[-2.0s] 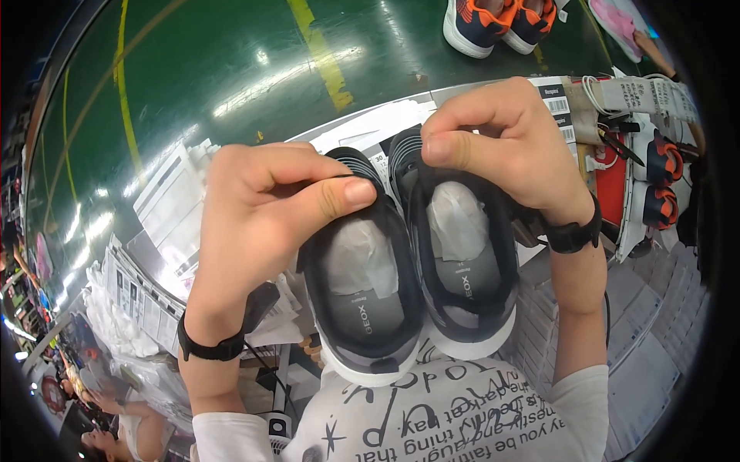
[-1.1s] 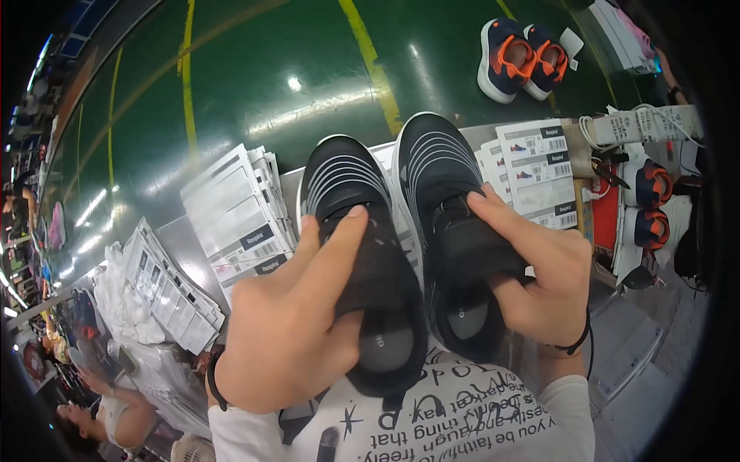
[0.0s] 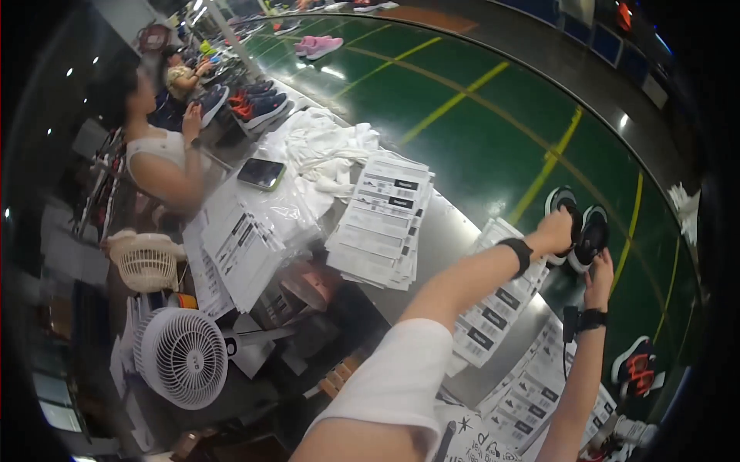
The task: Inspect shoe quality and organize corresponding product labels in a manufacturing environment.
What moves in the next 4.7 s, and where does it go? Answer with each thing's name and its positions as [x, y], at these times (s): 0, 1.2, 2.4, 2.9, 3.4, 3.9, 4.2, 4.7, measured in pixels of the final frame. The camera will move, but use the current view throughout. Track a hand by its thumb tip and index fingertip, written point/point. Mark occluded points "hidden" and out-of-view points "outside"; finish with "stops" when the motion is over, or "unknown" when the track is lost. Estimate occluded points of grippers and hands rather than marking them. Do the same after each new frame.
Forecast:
black sneaker with white sole: [560, 222] [556, 252] stops
stack of shoe label sheets: [246, 245] [246, 245] [252, 253] [268, 251] [235, 249] [246, 247] [239, 247] [254, 243]
left hand: [562, 232]/[559, 211] [234, 241]/[233, 244] [219, 258]/[219, 256] [211, 239]/[219, 232] [200, 258]/[212, 239] [218, 244]/[226, 247] [219, 249]/[225, 266] [227, 246]/[230, 244]
right hand: [596, 257]/[602, 246] [625, 323]/[623, 320] [486, 204]/[484, 206] [292, 263]/[277, 240] [291, 265]/[281, 259] [273, 256]/[263, 235] [295, 267]/[286, 265] [275, 227]/[282, 212]

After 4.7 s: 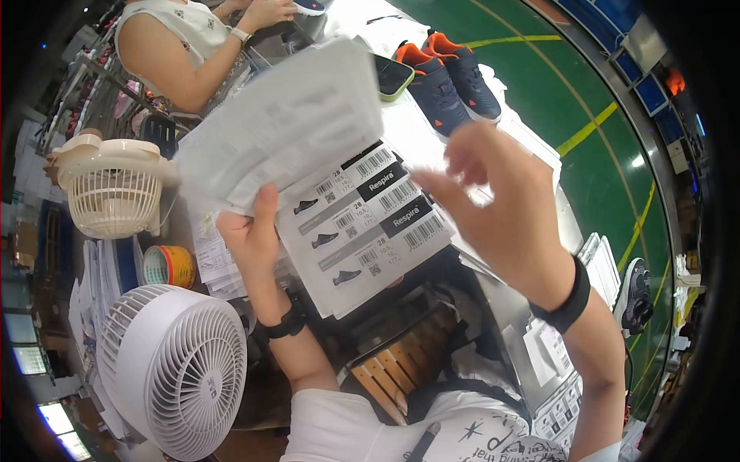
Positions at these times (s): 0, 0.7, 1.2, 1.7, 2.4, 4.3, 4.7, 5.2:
stack of shoe label sheets: [335, 191] [342, 200] [326, 191] [332, 188] [327, 182] [328, 188] [321, 198] [323, 200]
left hand: [271, 186]/[268, 179] [259, 205]/[246, 195] [251, 211]/[252, 191] [258, 206]/[250, 181] [249, 201]/[256, 191] [242, 197]/[232, 180] [223, 202]/[224, 175] [203, 206]/[221, 179]
right hand: [423, 181]/[457, 162] [399, 151]/[403, 152] [437, 240]/[432, 226] [443, 222]/[431, 197] [443, 221]/[428, 197] [344, 128]/[379, 114] [387, 169]/[419, 128] [439, 168]/[422, 163]

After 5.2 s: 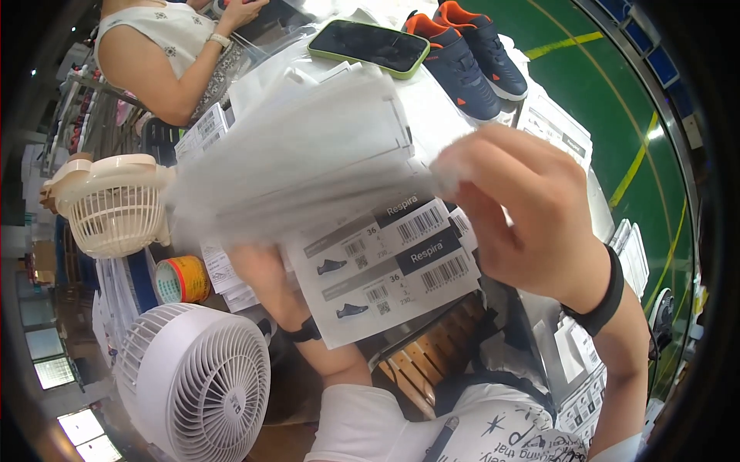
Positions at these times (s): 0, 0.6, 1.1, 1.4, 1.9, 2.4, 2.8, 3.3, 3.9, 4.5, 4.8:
stack of shoe label sheets: [341, 208] [333, 204] [337, 205] [347, 212] [341, 207] [360, 237] [355, 228] [340, 196] [364, 209] [368, 235] [348, 209]
left hand: [208, 222]/[227, 185] [210, 213]/[239, 176] [227, 205]/[250, 178] [225, 208]/[251, 184] [239, 202]/[262, 186] [243, 261]/[294, 202] [279, 249]/[268, 201] [264, 201]/[257, 187] [280, 204]/[284, 192] [281, 343]/[319, 212] [268, 224]/[266, 199]
right hand: [478, 178]/[459, 175] [458, 315]/[436, 261] [460, 324]/[445, 260] [390, 189]/[410, 109] [456, 268]/[442, 254] [475, 241]/[474, 215] [416, 164]/[420, 180] [437, 278]/[449, 211] [448, 188]/[457, 171] [437, 222]/[439, 209] [463, 244]/[474, 195]

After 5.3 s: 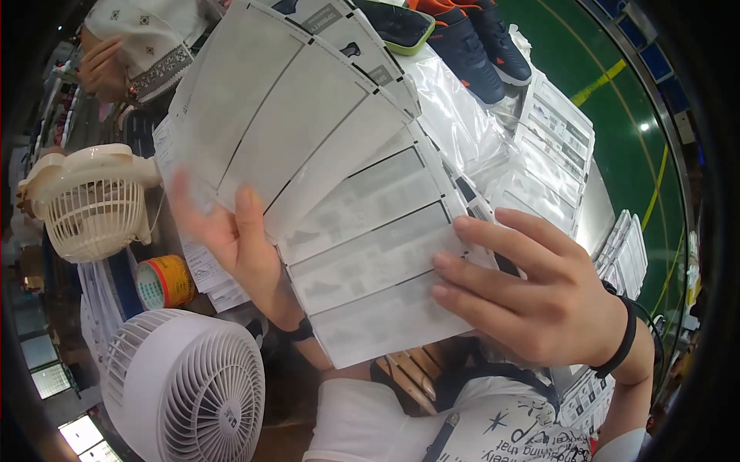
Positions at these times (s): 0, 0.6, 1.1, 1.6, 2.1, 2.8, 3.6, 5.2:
black sneaker with white sole: hidden hidden hidden hidden hidden hidden [637, 358] [648, 340]
stack of shoe label sheets: [341, 202] [351, 199] [345, 202] [324, 171] [284, 149] [431, 236] stops
nearly empty label backing sheet: hidden hidden hidden [415, 296] [420, 332] [613, 349] [631, 336] [638, 392]
single shoe label: hidden hidden hidden hidden hidden [642, 291] [668, 316] [662, 371]
left hand: [237, 195]/[191, 165] [280, 294]/[303, 238] [269, 214]/[226, 196] [209, 196]/[215, 181] [256, 229]/[215, 190] outside [644, 310]/[646, 299] [629, 386]/[640, 376]
right hand: [479, 308]/[456, 286] [475, 228]/[471, 213] [465, 322]/[454, 301] [514, 320]/[515, 310] [541, 299]/[546, 304] [630, 391]/[626, 409] [642, 369]/[645, 375] [643, 392]/[652, 385]

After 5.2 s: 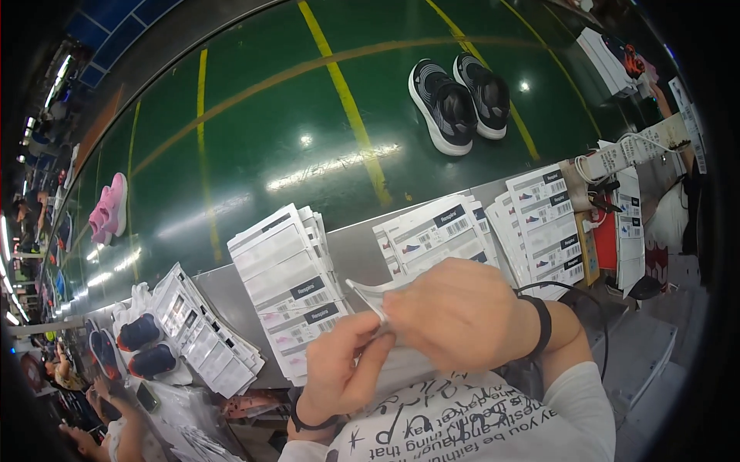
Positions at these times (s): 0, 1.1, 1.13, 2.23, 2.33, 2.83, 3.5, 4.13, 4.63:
nearly empty label backing sheet: [393, 341] [344, 287] [346, 284] [584, 298] [568, 318] hidden hidden hidden hidden
full sheet of shoe labels: hidden hidden hidden [451, 298] [375, 293] [259, 334] [198, 414] [249, 453] [250, 444]
single shoe label: [370, 295] [555, 62] [545, 62] [556, 93] stops
left hand: [387, 337]/[381, 313] [291, 305]/[267, 280] [293, 305]/[269, 280] [381, 299]/[388, 305] [303, 295]/[313, 283] [220, 364]/[218, 338] [208, 450]/[189, 439] outside [239, 453]/[213, 442]
right hand: [410, 322]/[403, 306] [558, 71]/[555, 71] [547, 68]/[547, 68] [605, 295]/[604, 285] [582, 326]/[580, 322] [512, 310]/[513, 304] [505, 314]/[491, 303] [189, 426]/[188, 424] [195, 443]/[198, 439]

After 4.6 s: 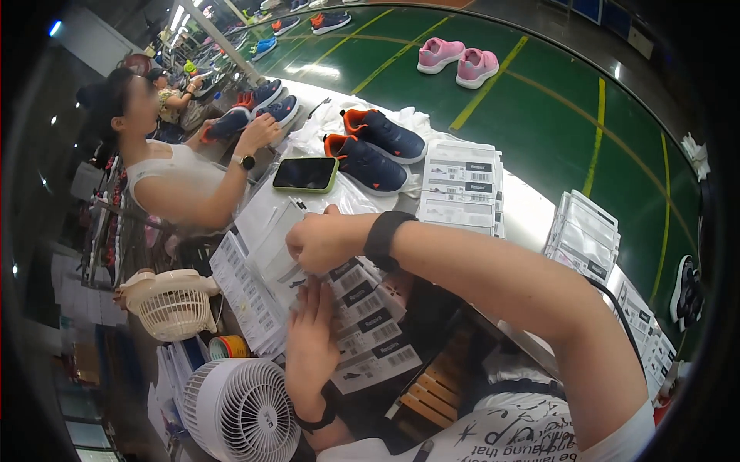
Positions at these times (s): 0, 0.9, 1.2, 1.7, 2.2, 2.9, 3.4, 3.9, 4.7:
navy and orange sneaker: [385, 134] [385, 134] [385, 134] [385, 134] [350, 142] [637, 232] [610, 326] [619, 347] [605, 328]
navy and orange sneaker: [367, 164] [367, 164] [367, 164] [367, 164] [320, 169] [588, 322] [607, 365] [622, 375] [614, 361]
stack of shoe label sheets: [306, 260] [306, 278] [334, 288] [334, 288] hidden hidden hidden hidden hidden
left hand: [331, 322]/[325, 285] [303, 286]/[287, 248] [368, 196]/[361, 170] [376, 177]/[361, 154] [348, 118]/[337, 126] [622, 260]/[644, 238] [607, 361]/[625, 348] [642, 328]/[646, 322] [604, 336]/[628, 302]
right hand: [308, 264]/[309, 265] [336, 295]/[327, 282] [498, 295]/[498, 286] [639, 301]/[639, 296] [643, 386]/[647, 378] unknown

